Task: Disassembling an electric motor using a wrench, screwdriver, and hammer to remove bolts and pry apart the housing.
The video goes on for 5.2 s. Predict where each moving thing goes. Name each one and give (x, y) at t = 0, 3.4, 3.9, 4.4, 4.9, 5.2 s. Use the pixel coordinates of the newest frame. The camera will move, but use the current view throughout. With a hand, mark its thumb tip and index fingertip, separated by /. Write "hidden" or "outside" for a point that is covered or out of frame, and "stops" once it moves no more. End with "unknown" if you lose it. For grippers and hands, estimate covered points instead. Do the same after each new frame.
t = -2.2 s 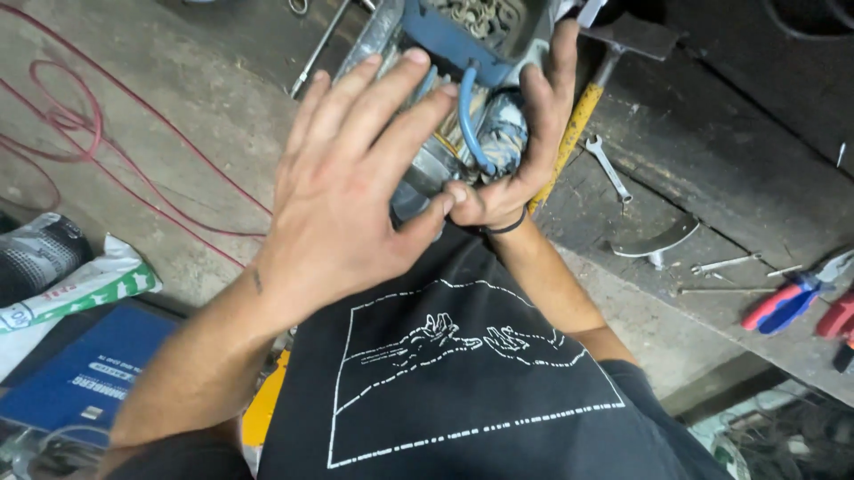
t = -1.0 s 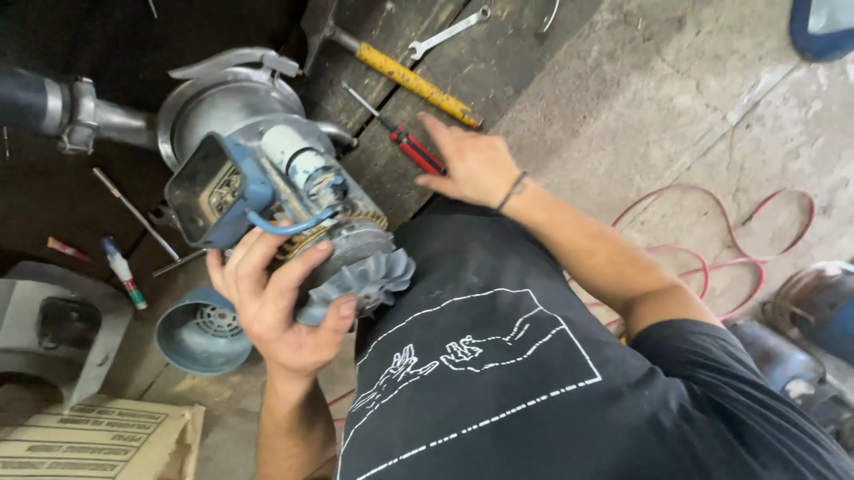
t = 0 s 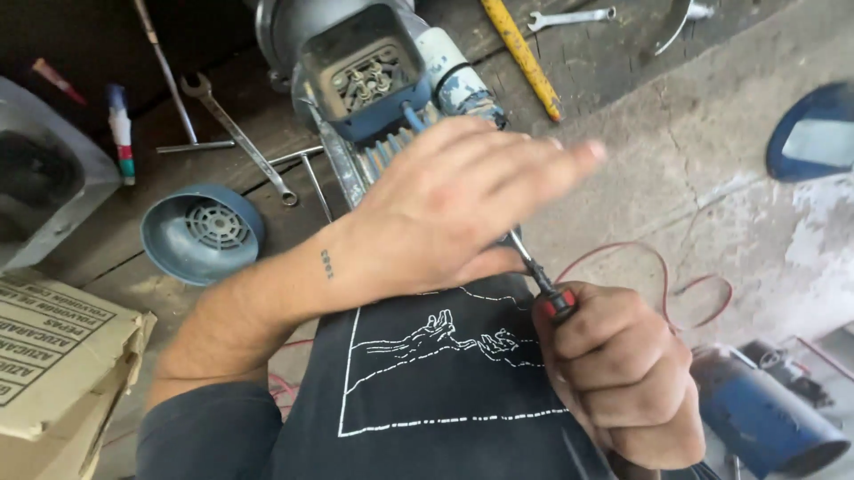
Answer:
red and black screwdriver: (555, 299) (568, 363) (577, 368) (583, 377) (575, 376) (569, 376)
yellow-handled hammer: (512, 40) (512, 40) (498, 21) (599, 68) (727, 312) (717, 356)
left hand: (522, 288)/(594, 161) (598, 296)/(572, 318) (588, 283)/(560, 321) (598, 295)/(566, 329) (598, 303)/(562, 326) (592, 303)/(561, 327)
right hand: (606, 389)/(618, 418) (697, 235)/(669, 205) (499, 56)/(529, 40) (583, 109)/(575, 107) (687, 334)/(669, 303) (681, 359)/(666, 331)

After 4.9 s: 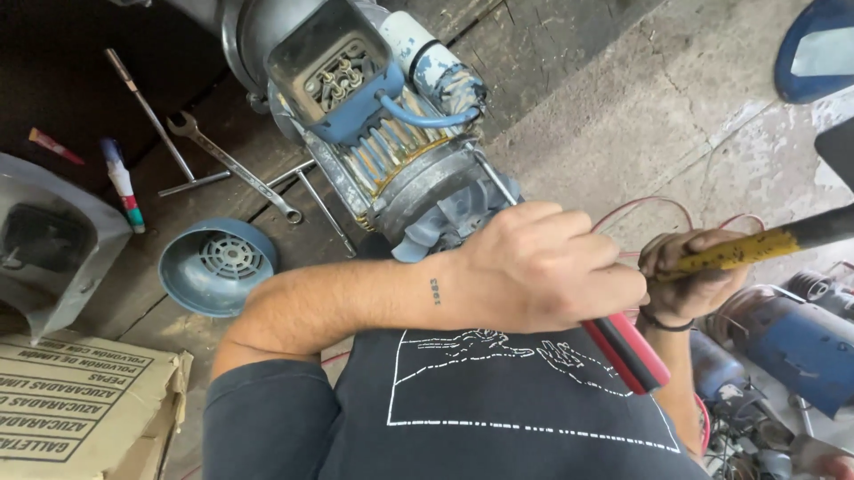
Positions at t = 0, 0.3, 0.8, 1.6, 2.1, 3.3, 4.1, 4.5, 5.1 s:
blue and silver electric motor: (363, 120) (363, 120) (363, 120) (363, 120) (363, 120) (363, 120) (363, 120) (414, 98) (407, 101)
red and black screwdriver: (611, 336) (606, 337) (605, 333) (623, 326) (609, 321) (210, 446) (284, 139) hidden hidden
yellow-handled hammer: (761, 245) (758, 297) (734, 291) (679, 398) (685, 376) (590, 76) outside stops
left hand: (622, 258)/(589, 288) (615, 260)/(588, 291) (620, 263)/(586, 291) (610, 245)/(594, 285) (596, 239)/(584, 282) (303, 425)/(288, 344) (292, 164)/(265, 162) (401, 14)/(333, 3) (435, 100)/(401, 91)
right hand: (722, 276)/(697, 249) (721, 303)/(700, 278) (691, 297)/(679, 273) (643, 376)/(665, 375) (635, 340)/(639, 348) (578, 90)/(590, 71) outside outside outside

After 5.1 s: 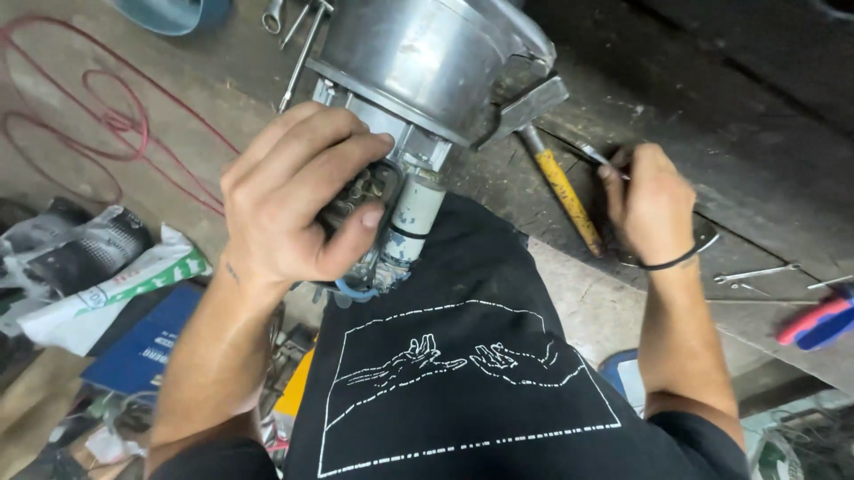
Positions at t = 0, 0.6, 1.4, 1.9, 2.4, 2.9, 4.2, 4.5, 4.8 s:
blue and silver electric motor: (380, 153) (377, 141) (375, 147) (370, 152) (366, 172) (379, 176) (452, 166) (435, 146) (423, 144)
small silver combination wrench: (607, 163) (588, 182) (501, 188) (528, 171) (486, 210) (491, 180) (636, 206) stops
left hand: (370, 202)/(383, 145) (368, 187)/(377, 143) (364, 172)/(379, 133) (361, 174)/(376, 135) (378, 162)/(383, 119) (420, 145)/(387, 119) (434, 182)/(450, 166) (480, 185)/(413, 139) (491, 175)/(453, 133)
right hand: (609, 167)/(625, 164) (649, 251)/(576, 197) (457, 180)/(453, 178) (498, 171)/(510, 170) (441, 225)/(447, 163) (449, 212)/(468, 152) (733, 272)/(738, 262) (743, 234)/(747, 225) (709, 192)/(709, 181)

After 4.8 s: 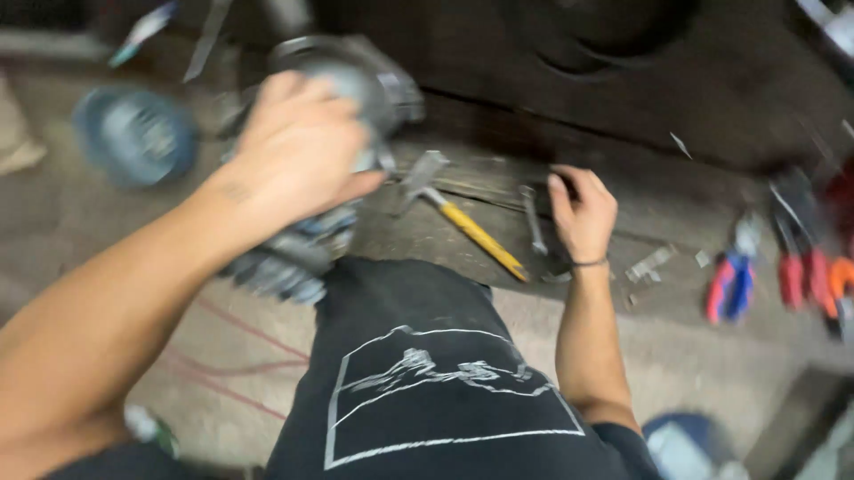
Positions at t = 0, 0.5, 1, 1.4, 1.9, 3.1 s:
blue and silver electric motor: (320, 167) (304, 149) (270, 202) (299, 197) (282, 182) (331, 92)
left hand: (377, 182)/(343, 160) (400, 135)/(392, 125) (345, 231)/(338, 201) (340, 208)/(339, 194) (354, 184)/(360, 176) (343, 117)/(336, 96)
right hand: (554, 177)/(553, 172) (417, 218)/(415, 206) (411, 283)/(421, 273) (412, 342)/(419, 335) (570, 344)/(576, 329) unknown

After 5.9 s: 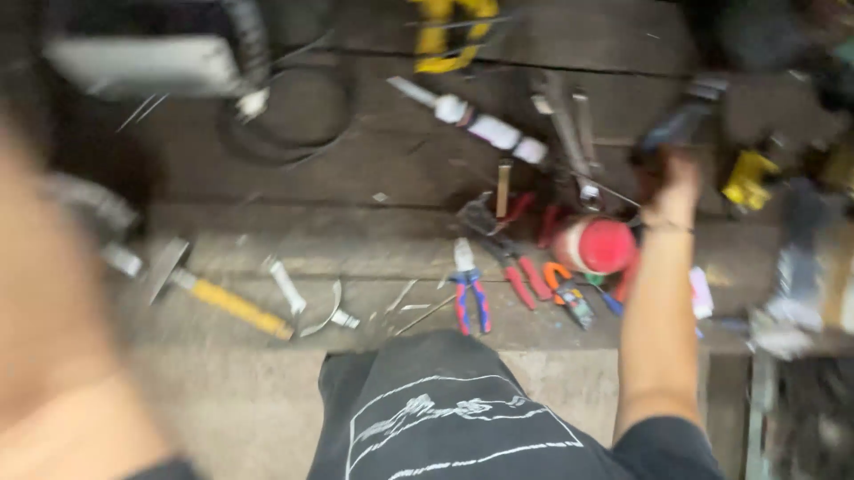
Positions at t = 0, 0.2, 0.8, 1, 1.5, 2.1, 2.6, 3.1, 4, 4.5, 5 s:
blue and silver electric motor: (87, 227) (87, 227) (87, 227) (87, 227) (25, 267) (18, 265) (10, 262) (17, 263) (8, 263) (12, 269) (8, 250)
dark blue cutting pliers: (681, 123) (575, 188) (19, 392) (103, 339) (23, 281) (20, 280) (1, 283) outside outside outside outside
right hand: (654, 173)/(655, 149) (574, 174)/(581, 179) (133, 400)/(130, 348) (154, 368)/(168, 327) (116, 318)/(114, 259) (100, 309)/(98, 262) (98, 310)/(91, 253) (93, 303)/(93, 253) (31, 309)/(64, 280) outside (22, 343)/(47, 322)

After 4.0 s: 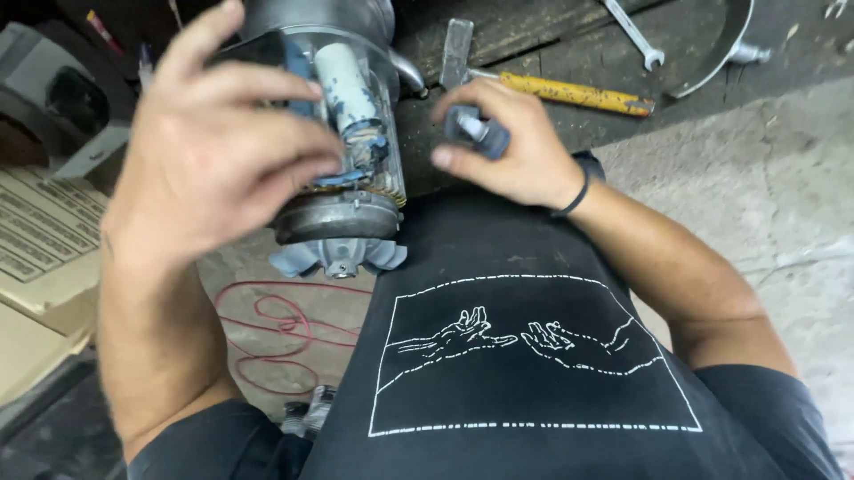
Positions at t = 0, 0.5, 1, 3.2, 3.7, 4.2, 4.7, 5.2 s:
blue and silver electric motor: (327, 127) (302, 163) (272, 140) (336, 183) (332, 181) (331, 192) (335, 181) (337, 180)
dark blue cutting pliers: (475, 131) (396, 233) (436, 215) (446, 89) stops
left hand: (340, 145)/(326, 141) (264, 91)/(286, 132) (352, 208)/(325, 222) (340, 222)/(336, 232) (338, 215)/(333, 229) (350, 220)/(329, 214) (393, 216)/(361, 199) (393, 222)/(348, 200)
right hand: (434, 159)/(440, 107) (407, 193)/(414, 151) (442, 205)/(449, 172) unknown

